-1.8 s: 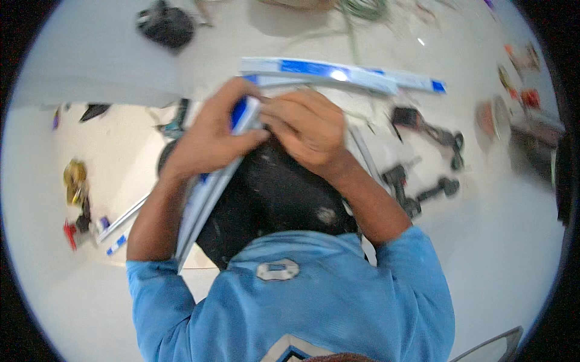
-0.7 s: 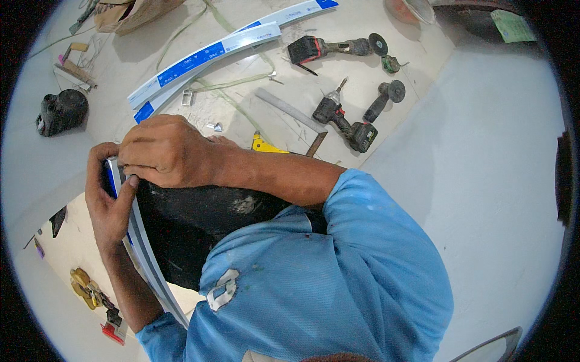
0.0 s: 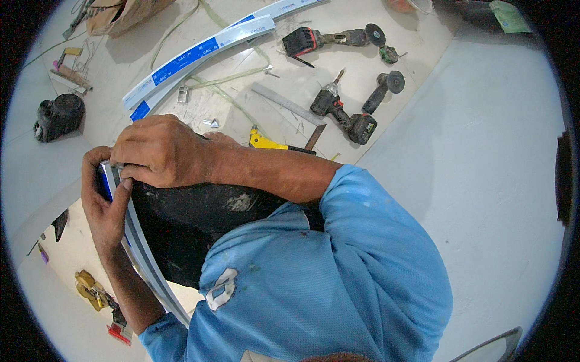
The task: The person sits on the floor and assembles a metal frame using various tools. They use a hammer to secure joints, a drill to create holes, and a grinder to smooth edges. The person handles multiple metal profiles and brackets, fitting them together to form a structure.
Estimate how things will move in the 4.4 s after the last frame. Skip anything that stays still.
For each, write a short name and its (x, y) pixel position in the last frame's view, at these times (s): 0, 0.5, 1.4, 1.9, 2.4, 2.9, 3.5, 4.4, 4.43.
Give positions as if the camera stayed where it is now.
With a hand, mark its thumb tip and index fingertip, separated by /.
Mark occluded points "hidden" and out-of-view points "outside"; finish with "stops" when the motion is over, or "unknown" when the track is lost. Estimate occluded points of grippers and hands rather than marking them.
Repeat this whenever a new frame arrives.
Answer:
yellow hand riveter with black handles: (272, 143) (272, 143) (274, 145) (271, 114) (289, 98) (269, 52) (308, 53) (156, 94) (162, 86)
right hand: (128, 177)/(121, 163) (131, 175)/(122, 157) (283, 156)/(284, 143) (265, 121)/(275, 120) (288, 103)/(297, 96) (280, 74)/(290, 77) (246, 39)/(258, 48) (151, 124)/(156, 97) (162, 116)/(166, 93)

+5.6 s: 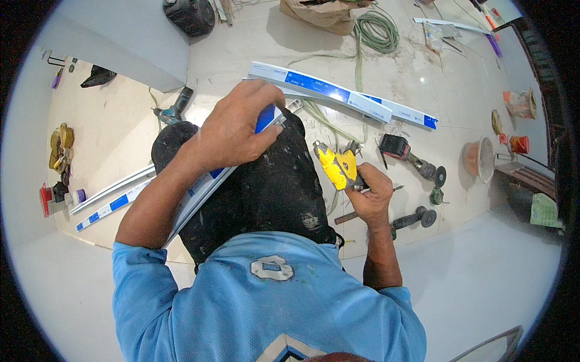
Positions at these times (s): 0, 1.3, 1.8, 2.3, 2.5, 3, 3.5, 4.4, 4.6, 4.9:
white aluminium profile with blue film: (216, 176) (205, 169) (203, 169) (219, 171) (218, 174) (215, 169) (192, 170) (183, 168) (184, 167) (192, 164)
yellow hand riveter with black handles: (343, 169) (336, 167) (340, 168) (336, 185) stops
small metal rivet pin: hidden hidden hidden (282, 127) (279, 129) (323, 117) hidden hidden hidden hidden
left hand: (271, 129)/(278, 106) (261, 133)/(270, 101) (257, 152)/(275, 95) (264, 160)/(283, 106) (266, 161)/(283, 106) (255, 159)/(273, 100) (221, 172)/(248, 117) (217, 166)/(220, 126) (220, 166)/(221, 128) (227, 159)/(224, 131)
right hand: (344, 184)/(352, 174) (326, 178)/(335, 170) (327, 178)/(336, 178) (288, 144)/(286, 130) (286, 144)/(280, 131) (332, 111)/(331, 104) (326, 130)/(323, 125) (308, 164)/(308, 159) (312, 156)/(314, 154) (293, 121)/(295, 104)

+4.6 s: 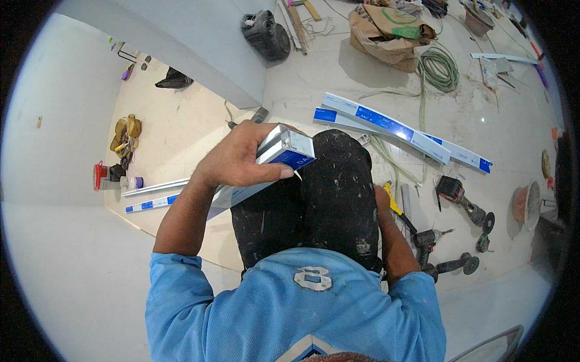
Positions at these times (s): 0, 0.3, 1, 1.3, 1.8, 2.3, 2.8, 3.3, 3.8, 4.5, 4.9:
white aluminium profile with blue film: (256, 170) (264, 170) (266, 166) (264, 172) (268, 179) (265, 181) (264, 181) (254, 184) (284, 174) (175, 92) (202, 97)
left hand: (290, 174)/(294, 144) (297, 170)/(296, 147) (293, 188)/(290, 138) (287, 188)/(280, 144) (290, 186)/(289, 153) (288, 187)/(286, 156) (286, 192)/(288, 157) (293, 189)/(292, 157) (296, 214)/(277, 212) unknown
right hand: (369, 189)/(371, 188) (357, 148)/(360, 133) (315, 166)/(320, 137) (317, 170)/(324, 141) (332, 177)/(336, 147) (330, 179)/(333, 146) (328, 181)/(332, 145) (327, 180)/(331, 144) (402, 132)/(400, 110) (299, 80)/(295, 87) (409, 178)/(413, 180)

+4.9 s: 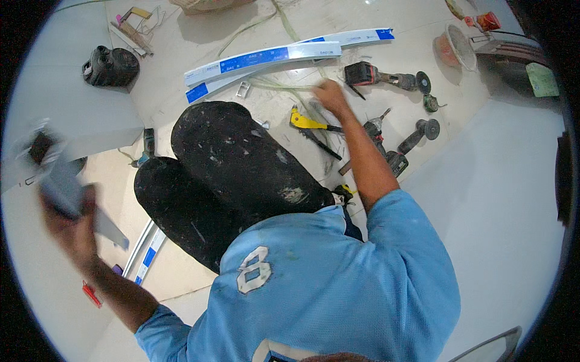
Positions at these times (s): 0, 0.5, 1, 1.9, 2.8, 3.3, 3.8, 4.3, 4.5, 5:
white aluminium profile with blue film: (71, 190) (172, 193) (159, 170) (176, 145) (172, 176) (156, 195) (136, 192) (145, 196) (143, 194) (134, 182)
dark grey cordless disc grinder: (418, 136) (418, 136) (418, 136) (418, 136) (432, 107) (327, 94) (197, 106) (165, 191) (156, 187) (145, 173)
left hand: (88, 187)/(52, 168) (202, 184)/(175, 152) (190, 177)/(160, 142) (184, 151)/(171, 116) (209, 164)/(190, 123) (186, 194)/(153, 160) (155, 183)/(122, 177) (164, 199)/(134, 183) (163, 197)/(133, 180) (158, 191)/(124, 157)
right hand: (309, 91)/(315, 90) (316, 143)/(325, 122) (338, 132)/(347, 117) (370, 146)/(378, 132) (428, 102)/(427, 104) (321, 123)/(309, 79) (247, 74)/(215, 87) (181, 127)/(181, 166) (167, 125)/(180, 170) (163, 95)/(157, 151)

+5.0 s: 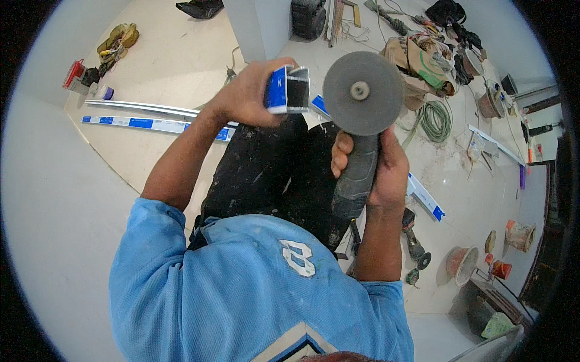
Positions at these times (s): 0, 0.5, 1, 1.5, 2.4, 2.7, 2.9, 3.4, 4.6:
white aluminium profile with blue film: (279, 93) (263, 87) (269, 90) (298, 104) (291, 111) (290, 112) (291, 109) (295, 105) (295, 105)
dark grey cordless disc grinder: (362, 129) (426, 147) (439, 200) (420, 175) (402, 155) (401, 157) (411, 147) (406, 118) (408, 119)
left hand: (281, 121)/(297, 76) (285, 86)/(299, 51) (310, 77)/(323, 63) (337, 115)/(340, 120) (333, 124)/(353, 130) (331, 125)/(348, 126) (340, 124)/(350, 130) (344, 118)/(339, 128) (345, 118)/(344, 130)
right hand: (395, 120)/(353, 123) (447, 154)/(417, 129) (438, 211)/(433, 191) (423, 188)/(413, 175) (393, 176)/(397, 159) (392, 176)/(396, 157) (393, 160)/(403, 145) (385, 126)/(395, 115) (386, 126)/(397, 115)

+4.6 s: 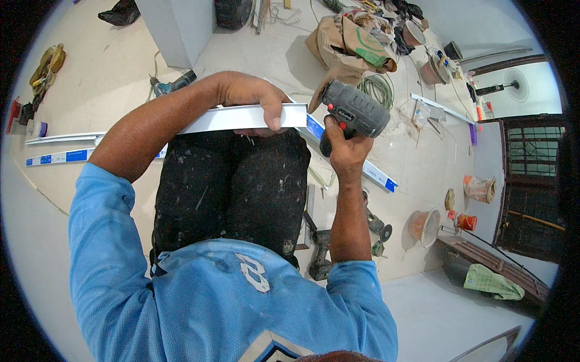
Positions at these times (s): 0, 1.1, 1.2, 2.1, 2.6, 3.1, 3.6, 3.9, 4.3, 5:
dark grey cordless disc grinder: (349, 112) (347, 117) (347, 117) (348, 118) (349, 117) (349, 120) (348, 119) (349, 119) (350, 117) (350, 152)
right hand: (325, 121)/(337, 108) (324, 128)/(336, 110) (324, 128)/(336, 110) (323, 129)/(336, 111) (324, 129)/(337, 111) (325, 132)/(337, 114) (325, 131)/(336, 114) (325, 132)/(338, 115) (328, 129)/(341, 111) (335, 175)/(343, 144)

